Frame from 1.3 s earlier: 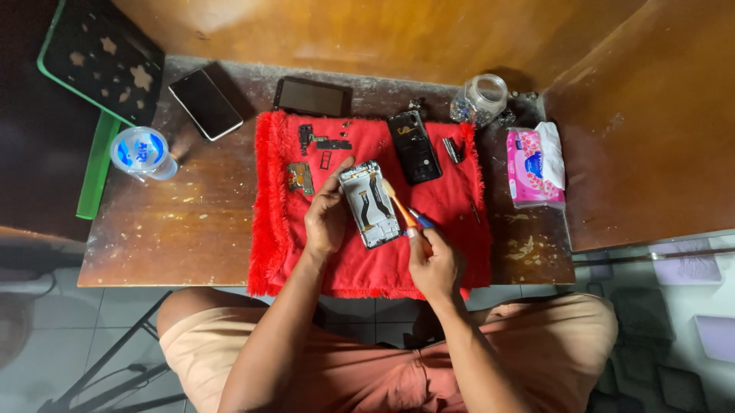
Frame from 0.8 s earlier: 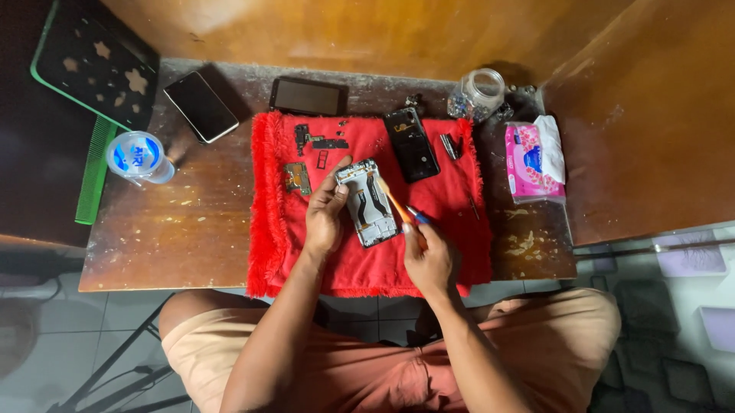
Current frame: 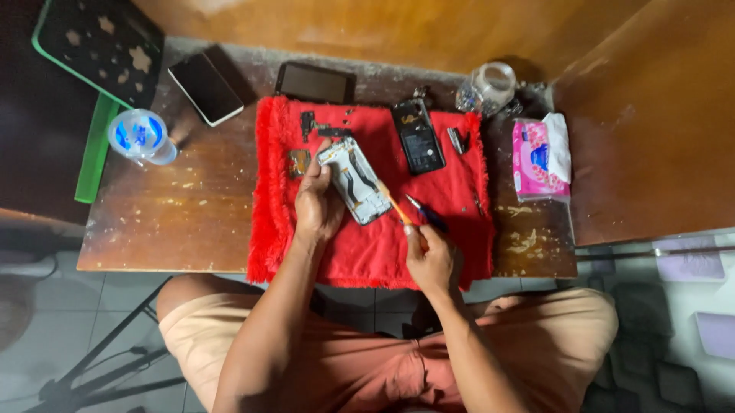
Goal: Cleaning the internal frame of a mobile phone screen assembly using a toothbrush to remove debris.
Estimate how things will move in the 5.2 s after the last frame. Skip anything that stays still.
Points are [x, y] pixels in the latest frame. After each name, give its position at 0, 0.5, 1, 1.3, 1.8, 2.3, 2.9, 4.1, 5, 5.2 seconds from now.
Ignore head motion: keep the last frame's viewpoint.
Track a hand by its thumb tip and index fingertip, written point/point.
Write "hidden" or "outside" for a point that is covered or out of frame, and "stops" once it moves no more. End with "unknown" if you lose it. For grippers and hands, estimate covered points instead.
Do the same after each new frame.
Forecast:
orange toothbrush: [402, 216] [402, 215] [388, 207] [396, 209] [402, 218] [403, 228] [404, 229] [379, 227] [390, 226] [389, 228]
left hand: [326, 167]/[325, 142] [356, 180]/[321, 141] [366, 184]/[305, 140] [367, 182]/[309, 139] [371, 185]/[317, 137] [376, 192]/[326, 141] [369, 186]/[306, 136] [342, 165]/[338, 156] [341, 169]/[343, 155] [340, 169]/[345, 157]
right hand: [410, 228]/[414, 239] [411, 236]/[411, 252] [398, 227]/[402, 243] [404, 229]/[408, 246] [411, 236]/[414, 246] [410, 243]/[416, 252] [415, 243]/[418, 251] [386, 240]/[392, 251] [398, 239]/[404, 255] [399, 242]/[402, 259]

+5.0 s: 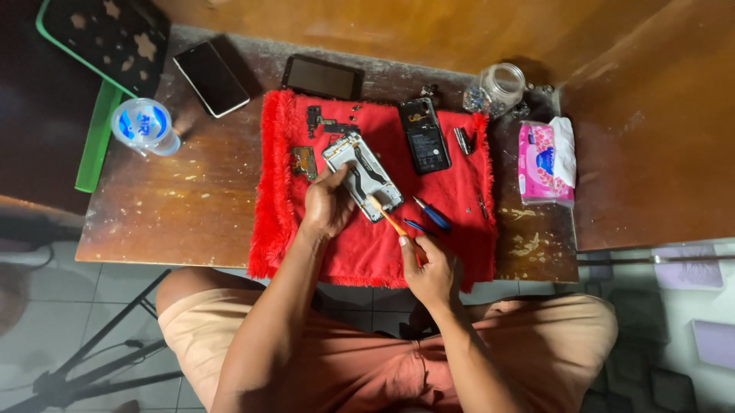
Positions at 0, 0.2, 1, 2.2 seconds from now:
silver phone screen assembly: [363, 178] [363, 179] [369, 177] [384, 182]
orange toothbrush: [395, 225] [394, 227] [376, 211] [374, 208]
left hand: [347, 166]/[349, 152] [346, 166]/[351, 154] [313, 153]/[363, 144] [330, 148]/[381, 158]
right hand: [404, 238]/[409, 255] [404, 242]/[407, 259] [388, 228]/[393, 242] [383, 222]/[388, 233]

